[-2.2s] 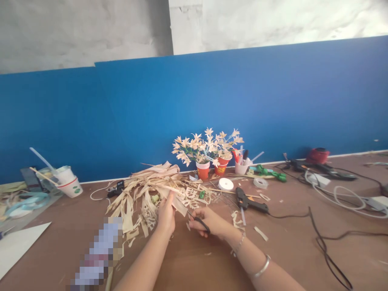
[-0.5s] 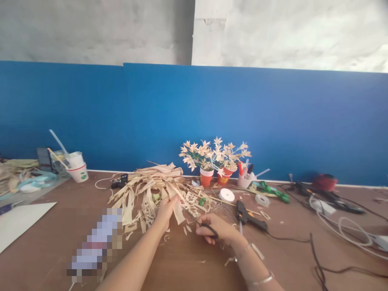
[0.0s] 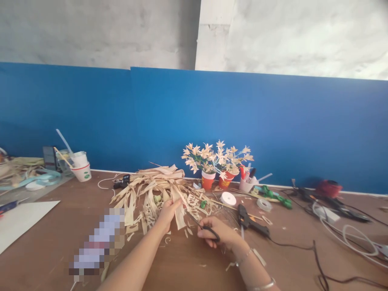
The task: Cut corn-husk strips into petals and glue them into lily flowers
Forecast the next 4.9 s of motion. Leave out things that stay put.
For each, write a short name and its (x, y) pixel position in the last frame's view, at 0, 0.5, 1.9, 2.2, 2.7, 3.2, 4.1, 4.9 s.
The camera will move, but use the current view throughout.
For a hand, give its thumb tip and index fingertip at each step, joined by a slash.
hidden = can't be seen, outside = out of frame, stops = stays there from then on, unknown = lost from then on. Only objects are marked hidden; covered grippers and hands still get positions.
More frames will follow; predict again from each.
black-handled scissors: (202, 226) (201, 227) (202, 226) (203, 222) (208, 209) (208, 209) (195, 221) (196, 222)
wide corn-husk strip: (178, 205) (179, 205) (177, 204) (176, 202) (186, 199) (182, 199) (172, 196) (172, 196)
left hand: (184, 199)/(185, 205) (186, 202)/(188, 208) (181, 199)/(178, 202) (176, 196)/(174, 200) (194, 208)/(192, 208) (192, 205)/(190, 207) (182, 195)/(181, 200) (181, 195)/(181, 200)
right hand: (198, 234)/(200, 235) (196, 236)/(199, 236) (197, 234)/(200, 235) (197, 226)/(200, 228) (196, 213)/(203, 208) (196, 211)/(202, 208) (187, 227)/(191, 228) (188, 224)/(193, 230)

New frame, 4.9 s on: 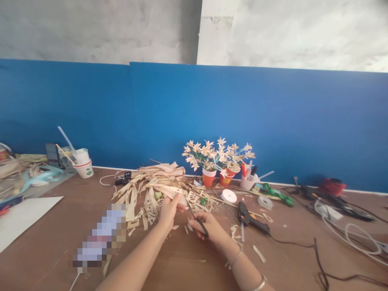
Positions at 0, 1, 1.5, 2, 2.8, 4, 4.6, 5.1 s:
black-handled scissors: (196, 218) (197, 221) (196, 221) (197, 223) (199, 228) (196, 229) (197, 226) (198, 226)
right hand: (188, 221)/(193, 227) (189, 226)/(193, 231) (189, 225)/(193, 230) (190, 228)/(194, 233) (194, 236)/(198, 238) (192, 239)/(195, 240) (192, 235)/(196, 237) (192, 234)/(196, 235)

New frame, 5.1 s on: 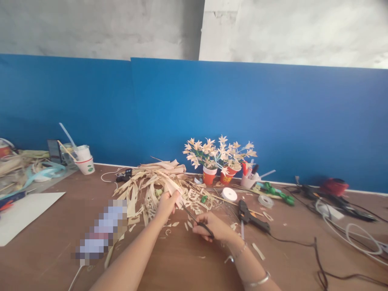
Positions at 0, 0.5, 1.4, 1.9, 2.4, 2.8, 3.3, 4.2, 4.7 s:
black-handled scissors: (198, 223) (197, 222) (196, 220) (196, 220) (196, 221) (209, 213) (210, 215) (206, 213) (201, 214)
wide corn-husk strip: (173, 190) (174, 190) (172, 192) (172, 192) (172, 191) (167, 183) (168, 184) hidden hidden
small corn-husk petal: hidden hidden (176, 224) (176, 224) (176, 224) (176, 224) (176, 224) (187, 215) (192, 210)
left hand: (179, 190)/(177, 202) (178, 190)/(178, 201) (179, 191)/(180, 202) (180, 192)/(181, 202) (180, 192)/(182, 202) (176, 191)/(176, 194) (165, 193)/(162, 187) (186, 210)/(190, 212) (190, 213)/(191, 216)
right hand: (192, 231)/(196, 232) (191, 231)/(195, 231) (189, 228)/(194, 228) (188, 227)/(193, 227) (188, 228)/(193, 227) (201, 215)/(205, 212) (207, 219)/(211, 212) (202, 211)/(197, 207) (196, 212)/(194, 214)

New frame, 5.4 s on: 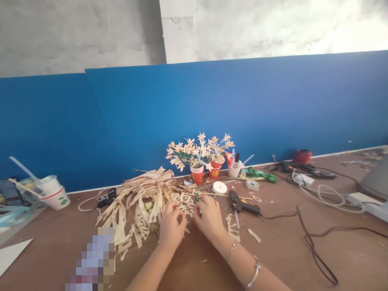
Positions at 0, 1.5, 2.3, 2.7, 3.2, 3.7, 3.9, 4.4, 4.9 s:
small corn-husk petal: (187, 230) (187, 230) (187, 230) (187, 230) (187, 230) (187, 230) (188, 231) (187, 221) (187, 215)
left hand: (182, 216)/(184, 220) (182, 219)/(186, 221) (184, 218)/(187, 219) (184, 218)/(187, 222) (183, 217)/(185, 220) (179, 219)/(182, 223) (183, 226)/(185, 226) (181, 222)/(184, 225) (183, 218)/(186, 220)
right hand: (198, 210)/(195, 212) (195, 219)/(189, 217) (193, 216)/(190, 218) (192, 217)/(191, 220) (194, 214)/(191, 213) (195, 215)/(193, 218) (195, 218)/(193, 222) (194, 219)/(189, 219) (191, 216)/(191, 219)

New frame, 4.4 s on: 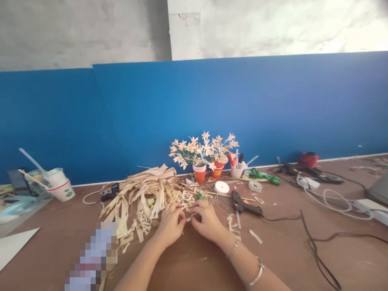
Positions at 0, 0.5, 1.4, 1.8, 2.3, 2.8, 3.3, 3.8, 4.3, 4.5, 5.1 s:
small corn-husk petal: (188, 218) (189, 213) (188, 212) (189, 211) (189, 210) (173, 211) hidden hidden hidden hidden hidden
small corn-husk petal: (182, 233) (182, 233) (182, 233) (182, 233) (182, 233) (182, 233) (183, 231) (187, 218) (189, 214) stops
left hand: (182, 220)/(185, 222) (185, 215)/(187, 218) (185, 214)/(188, 218) (186, 214)/(188, 219) (186, 214)/(188, 218) (176, 209)/(178, 214) (179, 229)/(182, 230) (182, 219)/(186, 220) (184, 215)/(187, 217) stops

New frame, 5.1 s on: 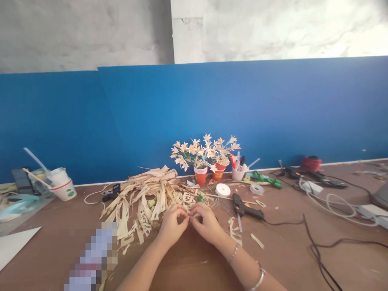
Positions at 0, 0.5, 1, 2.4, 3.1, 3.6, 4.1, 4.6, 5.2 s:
left hand: (186, 218)/(187, 221) (186, 218)/(188, 221) (187, 215)/(188, 219) (184, 217)/(186, 222) (172, 233)/(175, 233) (174, 219)/(179, 221) (175, 216)/(177, 216) (173, 217)/(176, 218) (179, 215)/(182, 219)

